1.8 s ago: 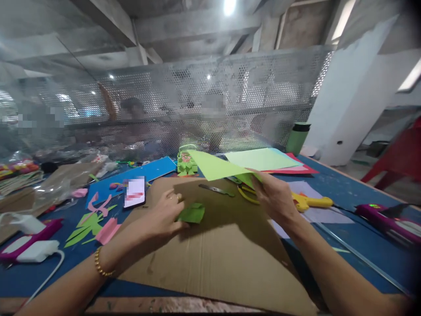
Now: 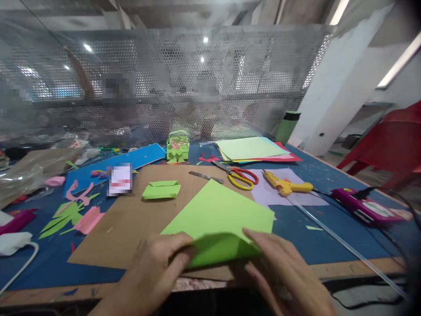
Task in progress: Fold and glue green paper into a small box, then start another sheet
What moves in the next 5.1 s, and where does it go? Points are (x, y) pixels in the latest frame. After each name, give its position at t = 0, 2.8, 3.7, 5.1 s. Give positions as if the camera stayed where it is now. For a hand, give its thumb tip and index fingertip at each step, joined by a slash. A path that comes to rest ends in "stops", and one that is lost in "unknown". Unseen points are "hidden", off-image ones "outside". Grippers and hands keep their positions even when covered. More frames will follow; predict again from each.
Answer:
large lime green paper sheet: (217, 224) (200, 252) (197, 217) (201, 214)
small folded green paper box: (161, 190) (164, 175) stops
left hand: (188, 248)/(193, 259) (156, 182)/(156, 178) (192, 229)/(180, 243) unknown
right hand: (255, 265)/(247, 235) (267, 258)/(244, 240) (261, 241)/(258, 218) (244, 235)/(239, 213)

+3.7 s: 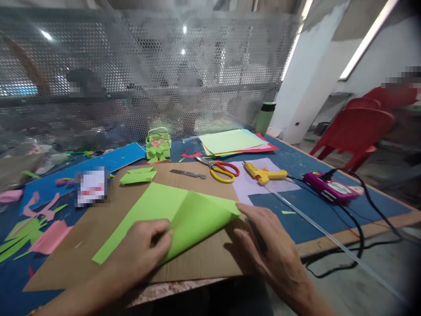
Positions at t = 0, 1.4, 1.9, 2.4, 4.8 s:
large lime green paper sheet: (174, 218) (181, 213) (181, 212) (180, 212) (184, 209)
right hand: (239, 232)/(235, 210) (224, 228)/(219, 207) (225, 226)/(220, 205) (224, 228)/(220, 206) (229, 225)/(228, 205)

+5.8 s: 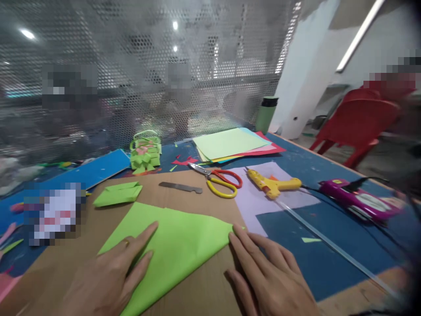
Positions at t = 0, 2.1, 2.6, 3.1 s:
large lime green paper sheet: (171, 244) (164, 249) stops
left hand: (141, 252)/(151, 224) (148, 254)/(162, 229) (153, 251)/(166, 232) (152, 249)/(165, 232)

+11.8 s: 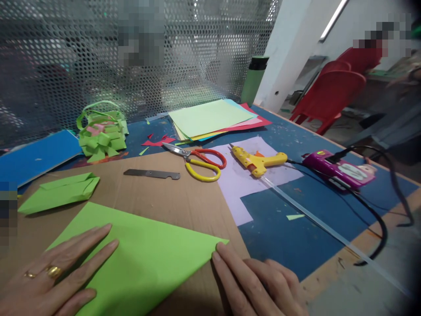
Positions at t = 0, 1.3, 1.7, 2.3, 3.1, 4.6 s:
large lime green paper sheet: hidden hidden hidden (133, 256) (134, 246) (81, 175)

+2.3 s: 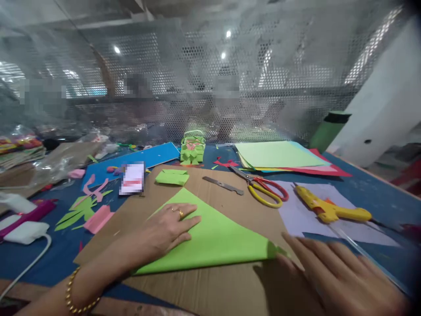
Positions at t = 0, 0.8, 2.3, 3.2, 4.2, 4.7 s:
large lime green paper sheet: (204, 235) (203, 230) (233, 173) (206, 149) (197, 262) (196, 235)
left hand: (188, 233)/(198, 221) (191, 233)/(199, 222) (201, 165)/(201, 157) unknown
right hand: (277, 252)/(271, 231) (203, 204)/(206, 197) (263, 159)/(263, 165) (255, 148)/(257, 150) (239, 288)/(237, 302) (232, 258)/(240, 280)

